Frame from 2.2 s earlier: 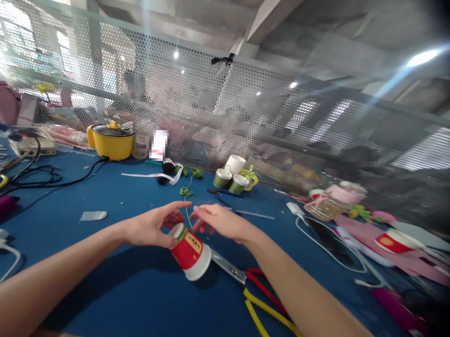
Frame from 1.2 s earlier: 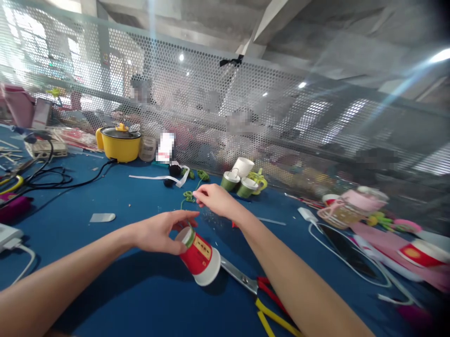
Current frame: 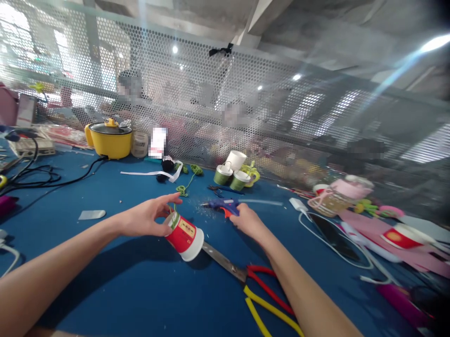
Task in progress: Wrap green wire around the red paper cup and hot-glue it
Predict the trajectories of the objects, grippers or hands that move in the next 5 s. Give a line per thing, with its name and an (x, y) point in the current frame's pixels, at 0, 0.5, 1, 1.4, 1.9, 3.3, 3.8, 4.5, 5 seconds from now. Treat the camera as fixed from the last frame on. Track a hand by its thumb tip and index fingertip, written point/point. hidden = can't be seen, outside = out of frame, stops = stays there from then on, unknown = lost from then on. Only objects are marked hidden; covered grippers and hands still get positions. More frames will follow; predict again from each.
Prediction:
blue hot glue gun: (226, 206) (222, 220) (219, 235) (218, 238) (220, 230) (219, 226) (217, 236) (219, 225) (226, 199)
right hand: (230, 216)/(228, 212) (209, 231)/(209, 234) (207, 238)/(205, 243) (207, 241)/(210, 249) (216, 234)/(210, 242) (216, 233)/(209, 239) (213, 240)/(207, 248) (216, 233)/(209, 236) (218, 210)/(223, 219)

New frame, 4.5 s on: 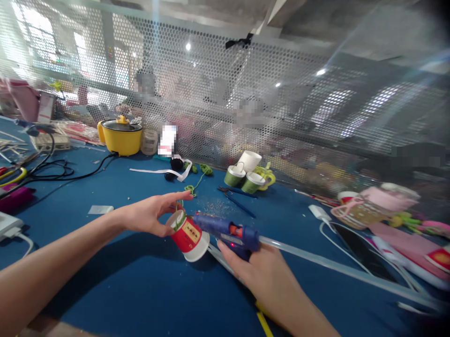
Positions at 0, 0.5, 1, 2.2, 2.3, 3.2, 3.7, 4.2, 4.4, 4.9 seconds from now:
blue hot glue gun: (231, 232) (238, 204) (228, 213) (237, 218) stops
left hand: (173, 233)/(193, 195) (173, 232)/(191, 191) (173, 232)/(191, 190) (175, 238)/(195, 182) (176, 238)/(195, 181) (187, 229)/(191, 195) (185, 222)/(190, 197) stops
right hand: (226, 240)/(218, 242) (229, 214)/(234, 224) (230, 214)/(237, 220) (189, 204)/(195, 213) (189, 204)/(195, 214) (195, 205)/(197, 212) (191, 208)/(189, 217) (189, 210)/(187, 218) (192, 209)/(191, 217) (194, 209)/(194, 217)

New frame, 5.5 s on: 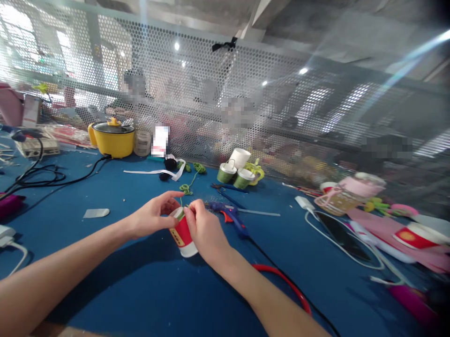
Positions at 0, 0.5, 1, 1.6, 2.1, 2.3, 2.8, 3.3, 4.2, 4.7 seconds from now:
red paper cup: (183, 232) (190, 239) (190, 242) (189, 237) (186, 230) stops
green wire: (182, 197) (185, 192) (172, 197) (170, 197) (167, 194) stops
blue hot glue gun: (229, 213) (229, 213) (229, 213) (228, 204) (229, 217) (224, 226) (221, 228) (219, 232) (224, 227) (223, 228)
left hand: (180, 223)/(186, 197) (180, 232)/(188, 213) (182, 236)/(188, 186) (179, 230)/(184, 182) (177, 223)/(180, 177) (178, 219)/(178, 176) (177, 219)/(177, 177) (177, 220)/(178, 177) (174, 224)/(180, 176) (175, 224)/(180, 177)
right hand: (187, 208)/(188, 215) (183, 171)/(185, 177) (185, 167)/(187, 174) (231, 216)/(234, 213) (215, 228)/(215, 233) (215, 232)/(214, 237) (216, 232)/(215, 239) (214, 236)/(216, 244) (217, 232)/(214, 237) (218, 233)/(215, 240)

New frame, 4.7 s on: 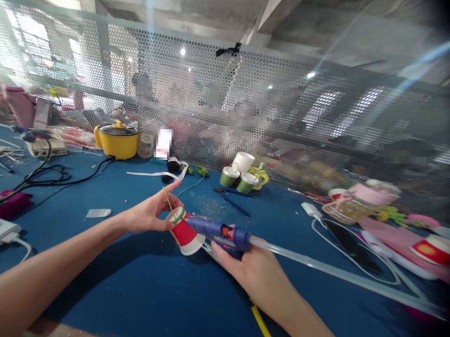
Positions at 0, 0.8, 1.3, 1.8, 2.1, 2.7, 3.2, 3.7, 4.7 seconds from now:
red paper cup: (185, 232) (185, 233) (184, 234) (187, 234) (186, 233) (186, 237) (186, 237) (189, 239) (189, 242)
green wire: (167, 195) (167, 195) (167, 195) (167, 196) (167, 194) (170, 197) (183, 194) (187, 194) (190, 197)
blue hot glue gun: (224, 233) (224, 234) (222, 237) (229, 219) (230, 202) hidden hidden (229, 217) (229, 217)
left hand: (175, 227)/(182, 180) (174, 229)/(183, 181) (174, 228)/(183, 182) (172, 229)/(183, 183) (171, 230)/(183, 181) (173, 235)/(185, 183) (173, 234)/(185, 183) (174, 235)/(186, 182) (174, 238)/(189, 183)
right hand: (218, 238)/(215, 245) (219, 237)/(218, 247) (216, 239)/(213, 246) (220, 225)/(221, 231) (225, 207)/(227, 218) (184, 201)/(184, 209) (188, 203)/(194, 211) (191, 204)/(194, 213) (189, 206)/(193, 218)

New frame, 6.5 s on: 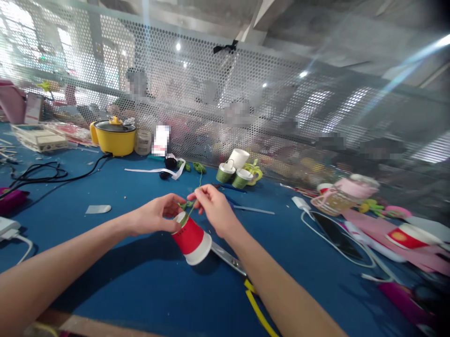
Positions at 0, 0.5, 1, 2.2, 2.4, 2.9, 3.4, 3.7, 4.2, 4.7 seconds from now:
red paper cup: (191, 239) (200, 280) (195, 280) (192, 241) (190, 236) (186, 229) stops
green wire: (191, 206) (179, 195) (197, 208) (172, 198) (171, 196) (168, 193) stops
blue hot glue gun: hidden hidden hidden (233, 195) (235, 207) (227, 225) (223, 228) (221, 230) (225, 225) (223, 230)
left hand: (180, 230)/(187, 206) (184, 268)/(208, 220) (184, 327)/(224, 233) (181, 234)/(188, 183) (180, 230)/(185, 180) (178, 221)/(180, 176) (177, 221)/(180, 175) (176, 222)/(180, 175) stops
right hand: (194, 189)/(194, 196) (166, 152)/(166, 156) (174, 155)/(176, 156) (229, 209)/(231, 212) (222, 220)/(221, 223) (217, 232)/(209, 236) (215, 233)/(211, 236) (217, 234)/(209, 238) (216, 232)/(211, 236) (216, 236)/(212, 241)

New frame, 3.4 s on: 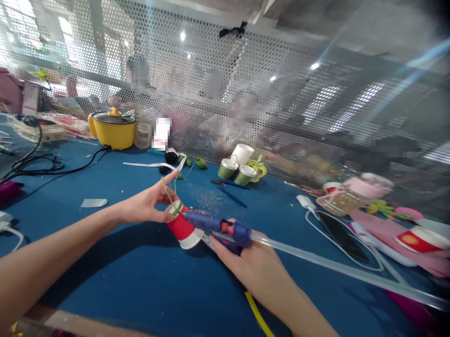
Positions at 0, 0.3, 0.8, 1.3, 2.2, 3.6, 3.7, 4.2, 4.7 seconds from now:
left hand: (174, 218)/(179, 169) (174, 219)/(180, 169) (173, 221)/(180, 171) (172, 222)/(181, 170) (171, 225)/(185, 174) stops
right hand: (215, 231)/(210, 235) (216, 232)/(208, 236) (215, 231)/(210, 234) (215, 234)/(211, 239) (219, 228)/(211, 231) (218, 226)/(210, 223) (217, 226)/(210, 223) (218, 226)/(208, 221) (215, 234)/(207, 236)

